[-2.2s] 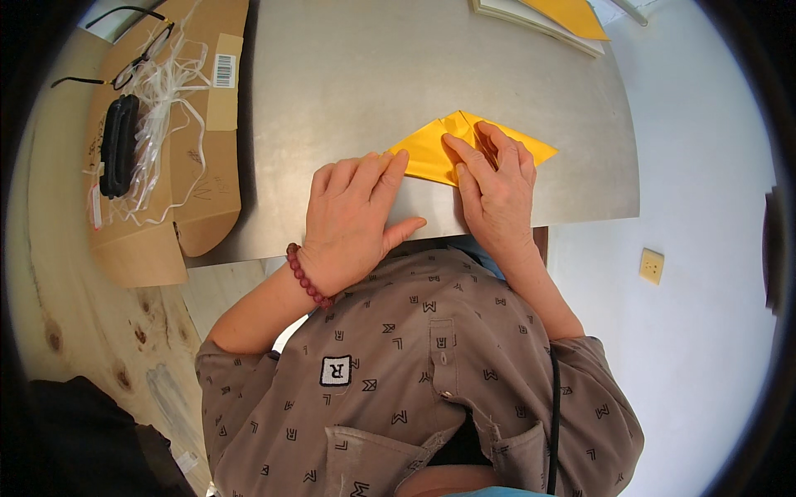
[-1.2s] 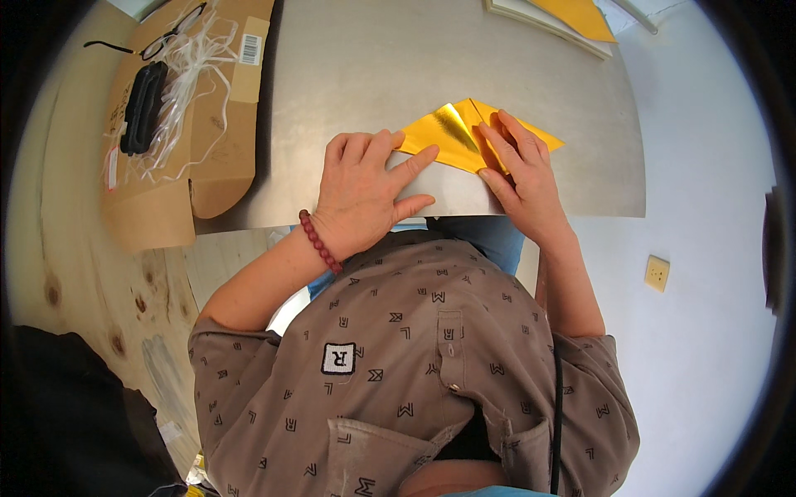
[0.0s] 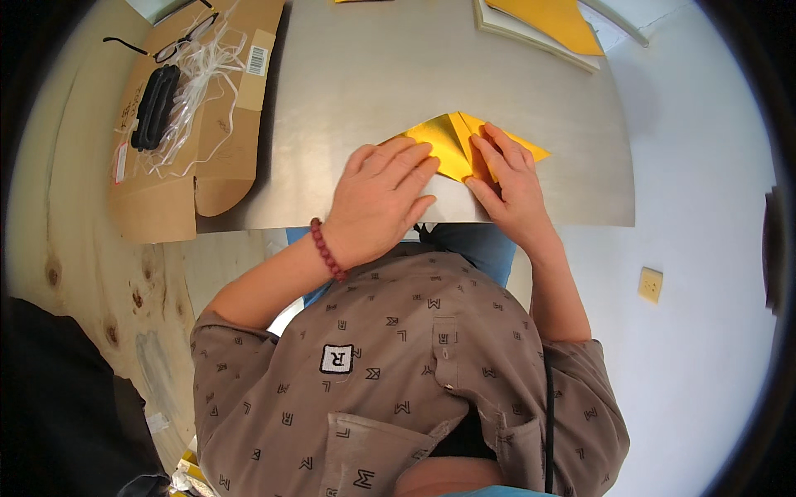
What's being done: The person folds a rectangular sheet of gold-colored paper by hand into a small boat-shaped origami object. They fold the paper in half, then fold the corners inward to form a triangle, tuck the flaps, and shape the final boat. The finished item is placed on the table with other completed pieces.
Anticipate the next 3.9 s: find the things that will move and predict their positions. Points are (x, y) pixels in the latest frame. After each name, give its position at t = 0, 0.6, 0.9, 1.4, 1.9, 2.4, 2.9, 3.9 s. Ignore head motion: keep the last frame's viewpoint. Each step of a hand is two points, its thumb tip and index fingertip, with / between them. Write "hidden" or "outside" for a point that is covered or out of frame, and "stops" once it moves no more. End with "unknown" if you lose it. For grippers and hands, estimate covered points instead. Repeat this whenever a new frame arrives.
gold foil paper sheet: (458, 147) (465, 177) (470, 147) (460, 144) stops
left hand: (429, 202)/(434, 162) (422, 207)/(426, 201) (431, 121)/(432, 122) (470, 161)/(458, 109) (471, 175)/(454, 106) (472, 174)/(455, 102) (470, 168)/(459, 104) (376, 201)/(376, 150)
right hand: (471, 180)/(478, 138) (484, 211)/(481, 190) (506, 112)/(491, 102) (477, 133)/(477, 98) (512, 151)/(544, 105) (484, 138)/(473, 116) (475, 130)/(469, 106) (477, 131)/(470, 106)

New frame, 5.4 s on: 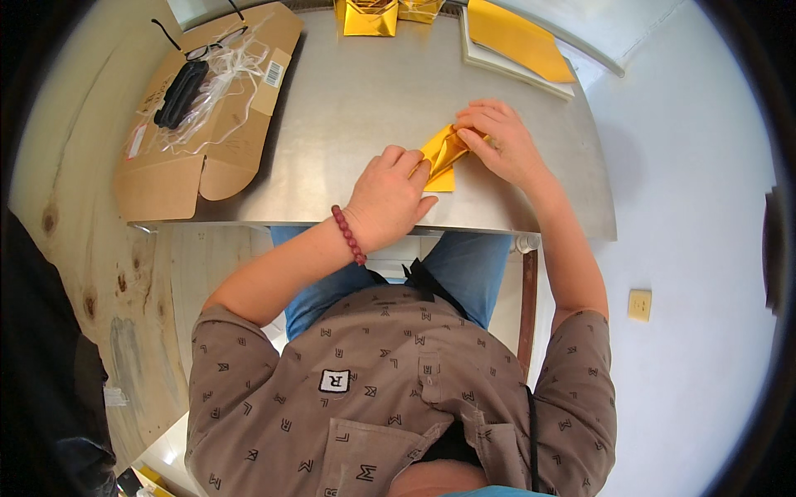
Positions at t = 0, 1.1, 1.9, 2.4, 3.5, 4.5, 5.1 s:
left hand: (427, 199)/(427, 166) (435, 226)/(434, 196) (430, 233)/(435, 197) (413, 193)/(422, 179) (437, 155)/(451, 139) stops
right hand: (462, 135)/(464, 123) (453, 149)/(462, 132) (453, 151)/(461, 133) (451, 151)/(458, 133) (508, 112)/(506, 100) (459, 206)/(459, 161) (449, 245)/(442, 201)

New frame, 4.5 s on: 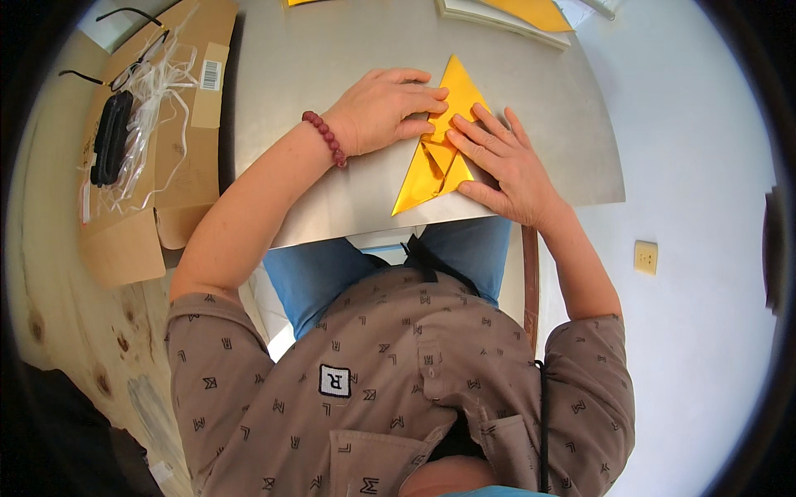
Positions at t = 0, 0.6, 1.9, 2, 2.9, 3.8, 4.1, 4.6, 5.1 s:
gold foil paper sheet: (440, 139) (440, 137) (444, 139) (444, 139) (447, 165) (429, 169) (423, 171) (416, 166) (412, 161)
left hand: (425, 126)/(439, 105) (423, 125)/(439, 103) (423, 174)/(431, 127) (422, 172)/(432, 128) (437, 198)/(435, 157) (436, 203)/(436, 194) (430, 198)/(434, 194) (420, 188)/(429, 184) (419, 184)/(424, 178)
right hand: (457, 185)/(450, 133) (451, 232)/(438, 186) (459, 188)/(473, 192) (459, 184)/(474, 190) (453, 233)/(443, 227) (469, 229)/(456, 205) (467, 222)/(456, 211) (459, 212)/(458, 212) (467, 201)/(459, 200)

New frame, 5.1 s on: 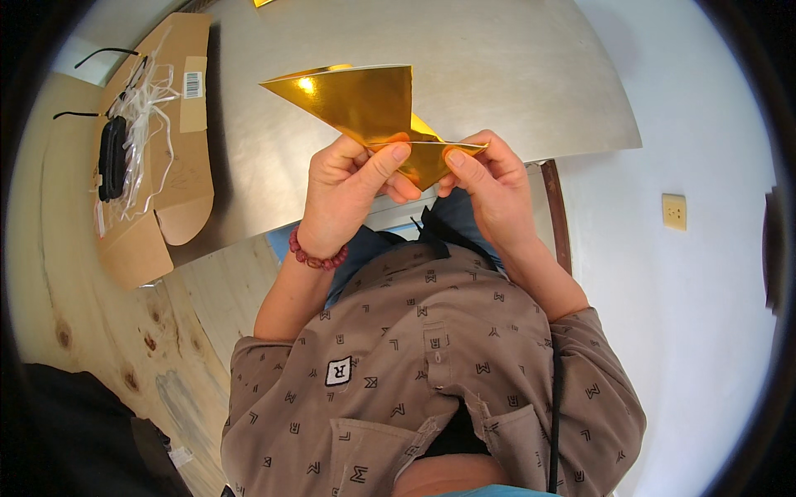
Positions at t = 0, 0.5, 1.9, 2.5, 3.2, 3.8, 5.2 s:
gold foil paper sheet: (388, 124) (387, 125) (402, 104) (399, 103) (395, 101) (379, 102) (383, 83)
left hand: (397, 146)/(405, 140) (395, 145)/(404, 137) (405, 122)/(414, 136) (407, 122)/(414, 134) (400, 115)/(407, 132) (378, 120)/(397, 119) (355, 107)/(375, 117)
right hand: (454, 156)/(447, 158) (467, 144)/(455, 153) (467, 142)/(451, 143) (449, 153)/(431, 148) (435, 163)/(426, 160) (424, 160)/(416, 140) (413, 142)/(422, 136)

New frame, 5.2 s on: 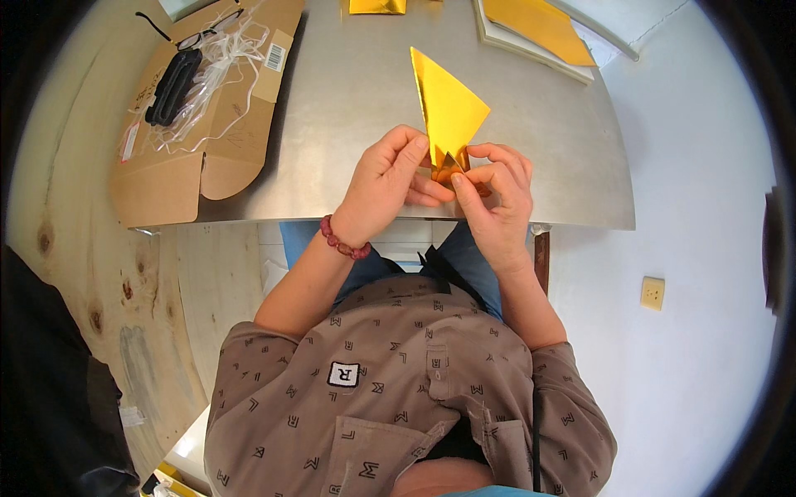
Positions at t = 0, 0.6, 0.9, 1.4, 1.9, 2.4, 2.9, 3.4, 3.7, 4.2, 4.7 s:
gold foil paper sheet: (449, 124) (458, 126) (481, 142) (456, 190) (456, 194) (446, 203) (439, 217) (442, 220) (443, 216) (442, 205) (442, 168)
left hand: (422, 135)/(432, 150) (425, 136)/(432, 150) (443, 156)/(447, 156) (426, 186)/(432, 168) (420, 191)/(418, 175) (426, 189)/(415, 189) (431, 191)/(421, 200) (423, 178)/(408, 203) (431, 180)/(419, 198) (417, 171)/(410, 175) (412, 131)/(396, 133)
right hand: (456, 181)/(465, 178) (457, 170)/(469, 177) (449, 178)/(452, 164) (539, 175)/(544, 148) (482, 189)/(483, 172) (450, 195)/(450, 179) (442, 200)/(445, 194) (444, 200)/(446, 198) (441, 198)/(444, 195) (458, 196)/(459, 194) (464, 174)/(470, 174)

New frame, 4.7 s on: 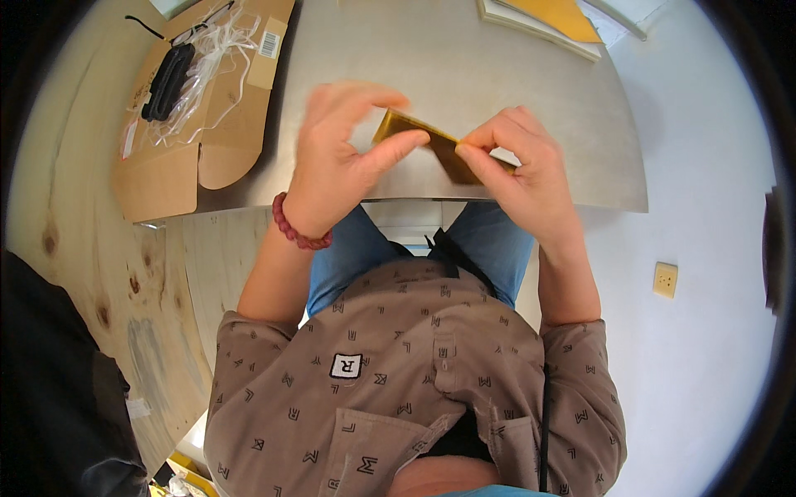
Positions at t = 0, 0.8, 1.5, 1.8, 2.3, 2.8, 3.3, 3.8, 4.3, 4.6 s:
gold foil paper sheet: (443, 147) (449, 190) (455, 181) (443, 163) (437, 151) (432, 159) (437, 151) (444, 126) stops
left hand: (408, 108)/(392, 112) (435, 179)/(424, 213) (441, 167)/(444, 183) (428, 145)/(435, 160) (419, 135)/(421, 152) (420, 136)/(421, 159) (408, 138)/(415, 141) (434, 178)/(431, 163) (433, 168)/(422, 174) (432, 166)/(418, 170)
right hand: (466, 152)/(472, 152) (459, 154)/(443, 149) (454, 161)/(454, 170) (456, 183)/(458, 188) (455, 178)/(455, 179) (472, 193)/(450, 167) (465, 185)/(449, 165) (469, 175)/(460, 160) (465, 174)/(462, 165) (462, 171)/(458, 161)

